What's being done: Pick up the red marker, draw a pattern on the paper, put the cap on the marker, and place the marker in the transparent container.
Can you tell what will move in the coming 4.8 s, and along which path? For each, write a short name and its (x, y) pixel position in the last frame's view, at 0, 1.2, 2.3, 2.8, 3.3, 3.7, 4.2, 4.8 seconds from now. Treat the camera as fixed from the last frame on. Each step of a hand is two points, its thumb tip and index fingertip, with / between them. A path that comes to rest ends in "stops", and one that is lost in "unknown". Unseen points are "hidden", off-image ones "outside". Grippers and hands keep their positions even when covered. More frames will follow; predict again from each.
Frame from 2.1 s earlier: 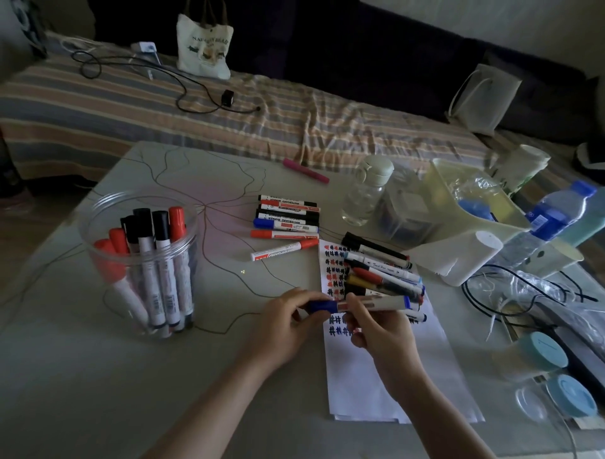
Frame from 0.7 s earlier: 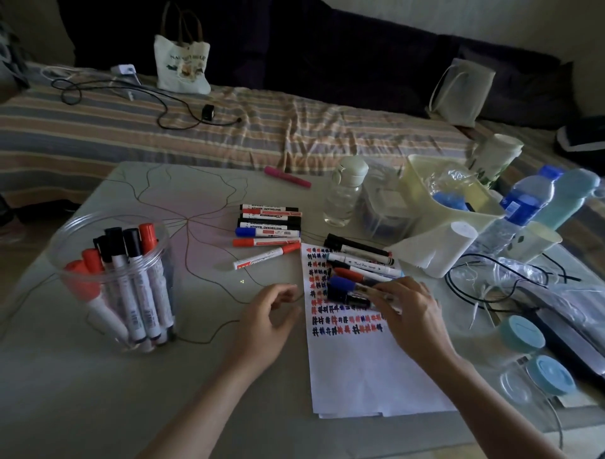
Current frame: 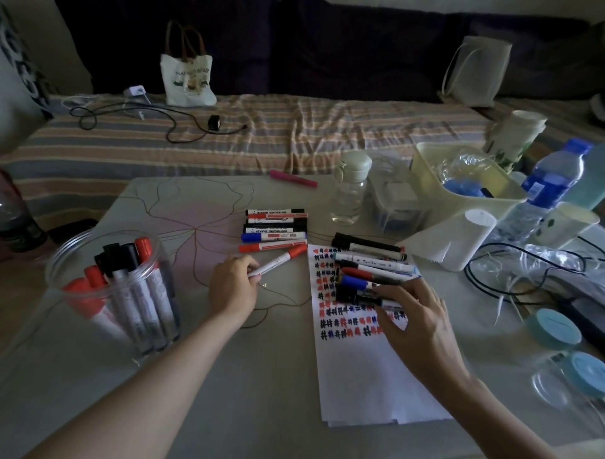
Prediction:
red-capped marker: (277, 262) (378, 388) (446, 301) (444, 308) (441, 309) (442, 310) (445, 310) (376, 305)
red marker cap: (298, 250) (351, 374) (313, 316) (314, 316) (314, 316) (314, 316) (315, 315) (297, 324)
left hand: (257, 275)/(258, 268) (361, 375)/(356, 370) (330, 321)/(325, 312) (330, 319)/(324, 311) (329, 323)/(325, 311) (330, 322)/(325, 312) (330, 321)/(326, 310) (309, 327)/(309, 317)
right hand: (379, 313)/(376, 287) (364, 387)/(358, 399) (419, 302)/(414, 320) (416, 311)/(413, 325) (415, 315)/(415, 327) (415, 315)/(415, 327) (417, 315)/(422, 333) (354, 304)/(354, 322)

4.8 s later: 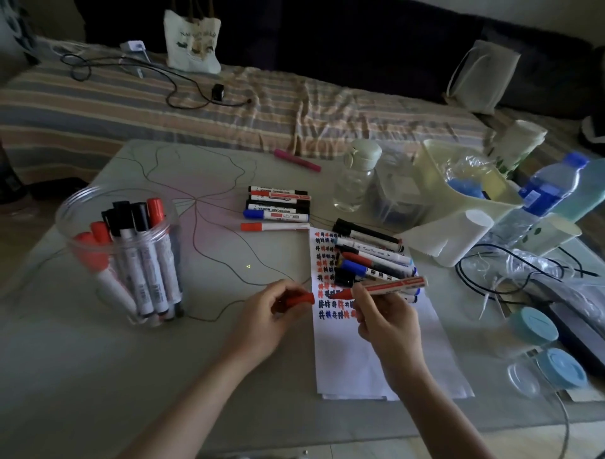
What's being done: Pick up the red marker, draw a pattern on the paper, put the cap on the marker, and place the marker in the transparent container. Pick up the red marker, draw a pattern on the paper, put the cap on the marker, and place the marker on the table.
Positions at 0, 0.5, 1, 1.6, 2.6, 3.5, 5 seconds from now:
red-capped marker: (380, 288) (346, 295) (341, 294) (244, 277) (166, 210) (147, 251) (147, 251)
red-capped marker: (275, 226) (275, 226) (275, 226) (275, 226) (275, 226) (274, 239) (411, 336)
red marker cap: (300, 300) (304, 302) (301, 303) (201, 251) (166, 202) (157, 206) (157, 206)
red marker cap: (251, 226) (251, 226) (251, 226) (251, 226) hidden (254, 242) (361, 334)
left hand: (311, 304)/(311, 295) (310, 302)/(316, 295) (308, 309)/(310, 295) (165, 254)/(151, 236) (230, 220)/(226, 220) (259, 290)/(256, 282) (365, 333)/(374, 329)
right hand: (357, 286)/(354, 303) (320, 294)/(317, 308) (311, 291)/(314, 302) (264, 332)/(264, 319) (301, 284)/(292, 281) (280, 249)/(282, 225) (392, 320)/(384, 338)

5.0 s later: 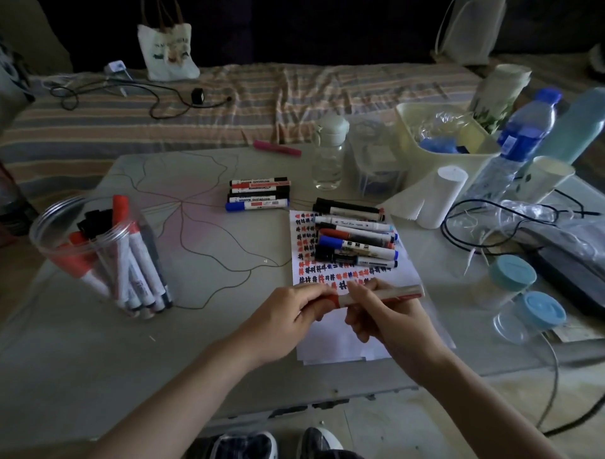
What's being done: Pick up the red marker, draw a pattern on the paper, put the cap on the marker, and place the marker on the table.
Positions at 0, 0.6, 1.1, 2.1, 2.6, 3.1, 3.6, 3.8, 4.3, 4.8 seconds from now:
red-capped marker: (373, 296) (428, 270) (421, 260) (416, 260) (419, 262) (415, 257) (368, 283) (350, 286) (337, 288) (316, 279)
red marker cap: (329, 301) (298, 267) (296, 268) (296, 268) (296, 268) (292, 268) (294, 287) (297, 287) (296, 287) (284, 273)
left hand: (332, 300)/(343, 296) (309, 275)/(310, 262) (307, 275)/(306, 263) (307, 274)/(306, 262) (307, 275)/(305, 263) (305, 275)/(307, 265) (309, 292)/(315, 280) (310, 294)/(318, 280) (310, 292)/(311, 281) (289, 278)/(290, 265)
right hand: (353, 283)/(349, 301) (397, 264)/(392, 262) (391, 262)/(390, 277) (388, 269)/(391, 278) (389, 267)/(392, 280) (383, 261)/(383, 267) (330, 281)/(328, 284) (327, 279)/(320, 287) (326, 274)/(331, 284) (345, 275)/(333, 284)

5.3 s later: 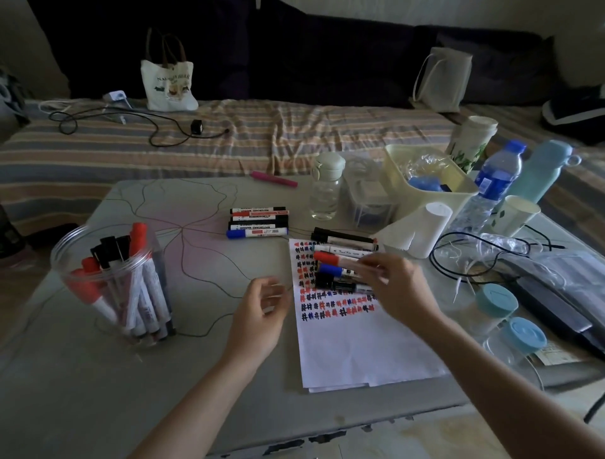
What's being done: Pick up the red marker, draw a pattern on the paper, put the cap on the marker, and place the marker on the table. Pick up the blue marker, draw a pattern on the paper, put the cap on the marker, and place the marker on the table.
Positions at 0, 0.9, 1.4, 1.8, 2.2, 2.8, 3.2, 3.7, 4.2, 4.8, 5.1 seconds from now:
red-capped marker: (352, 265) (348, 249) stops
blue-capped marker: (256, 233) (260, 232) (260, 240) (333, 272) (358, 333) (356, 353) (354, 356) (355, 347) (387, 309) (417, 285) (409, 283)
red marker cap: (326, 257) (322, 248) stops
blue marker cap: (236, 234) (240, 233) (269, 257) (303, 286) (315, 330) (324, 347) (329, 352) (328, 341) (299, 314) (297, 309) (298, 309)
left hand: (291, 290)/(283, 277) (247, 252)/(239, 229) (246, 243)/(240, 239) (320, 283)/(320, 284) (335, 333)/(338, 325) (326, 337)/(324, 346) (329, 340)/(332, 348) (326, 331)/(319, 342) (308, 320)/(310, 305) (306, 314)/(307, 300) (306, 315)/(307, 300)
right hand: (356, 268)/(357, 264) (307, 256)/(301, 250) (320, 284)/(314, 278) (342, 272)/(329, 284) (373, 320)/(358, 333) (351, 356)/(351, 360) (352, 362)/(350, 357) (350, 354)/(349, 353) (392, 319)/(374, 307) (386, 287)/(386, 299) (386, 293)/(400, 314)

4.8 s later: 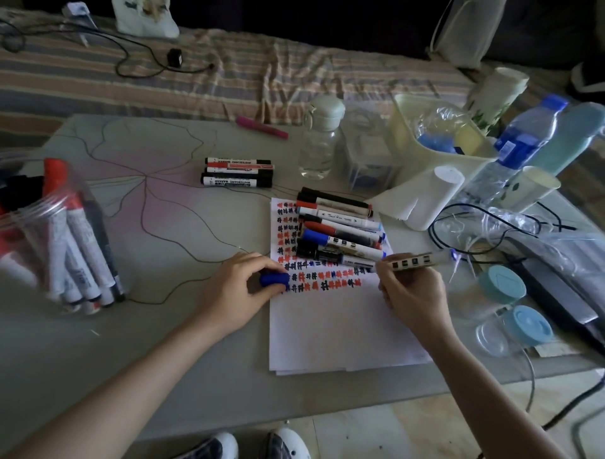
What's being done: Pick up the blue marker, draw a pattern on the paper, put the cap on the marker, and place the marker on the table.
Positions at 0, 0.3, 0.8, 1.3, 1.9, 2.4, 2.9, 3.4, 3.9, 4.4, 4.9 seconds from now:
blue-capped marker: (414, 261) (406, 258) (405, 260) (407, 263) (404, 265) (379, 267) (302, 267) (287, 272) (280, 279) (349, 208) (334, 206)
blue marker cap: (274, 279) (276, 279) (277, 279) (277, 279) (275, 278) (264, 272) (260, 270) (258, 275) (258, 267) (331, 203) (311, 204)
left hand: (283, 286)/(285, 270) (283, 287)/(285, 270) (282, 286)/(285, 271) (283, 287)/(285, 271) (283, 286)/(286, 272) (275, 279)/(280, 264) (274, 274)/(278, 263) (272, 278)/(277, 267) (266, 275)/(268, 255) (254, 263)/(258, 252) (257, 262)/(261, 251)
right hand: (379, 261)/(377, 275) (378, 268)/(390, 292) (376, 267)/(383, 286) (378, 268)/(382, 284) (376, 273)/(382, 289) (361, 254)/(349, 263) (304, 257)/(299, 267) (282, 261)/(285, 269) (299, 277)/(296, 285) (360, 214)/(359, 206) (357, 202)/(346, 190)

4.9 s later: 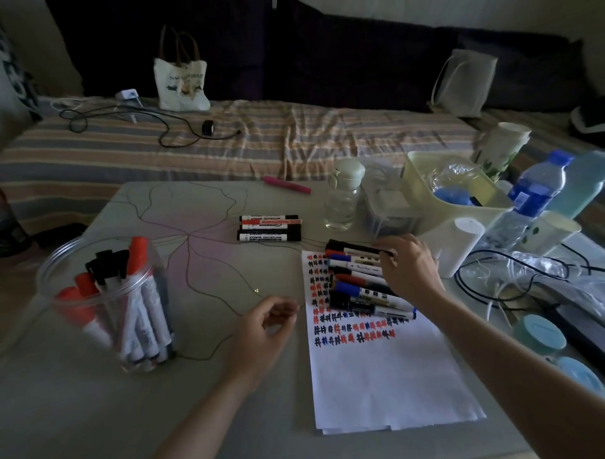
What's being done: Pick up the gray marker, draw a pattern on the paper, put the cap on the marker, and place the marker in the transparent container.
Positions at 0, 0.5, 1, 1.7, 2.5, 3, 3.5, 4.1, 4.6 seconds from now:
black-capped gray marker: (269, 237) (272, 237) (272, 260) (328, 363) (311, 337) (376, 340) (448, 323) (445, 311) (440, 313)
slim all-black marker: (269, 231) (269, 231) (279, 244) (237, 349) stops
black marker cap: (294, 238) (294, 238) (289, 260) (291, 342) (281, 325) (237, 329) (303, 322) (311, 324) (310, 324)
left hand: (294, 316)/(298, 305) (258, 247)/(256, 227) (272, 252)/(266, 246) (304, 365)/(298, 340) (285, 317)/(289, 324) (234, 316)/(236, 341) (312, 333)/(313, 320) (325, 335)/(324, 316) (322, 336)/(322, 316)
right hand: (383, 254)/(372, 243) (319, 277)/(310, 260) (321, 271)/(311, 267) (343, 378)/(343, 398) (321, 339)/(320, 361) (370, 350)/(368, 338) (440, 314)/(424, 317) (410, 310)/(413, 335) (412, 314)/(417, 341)

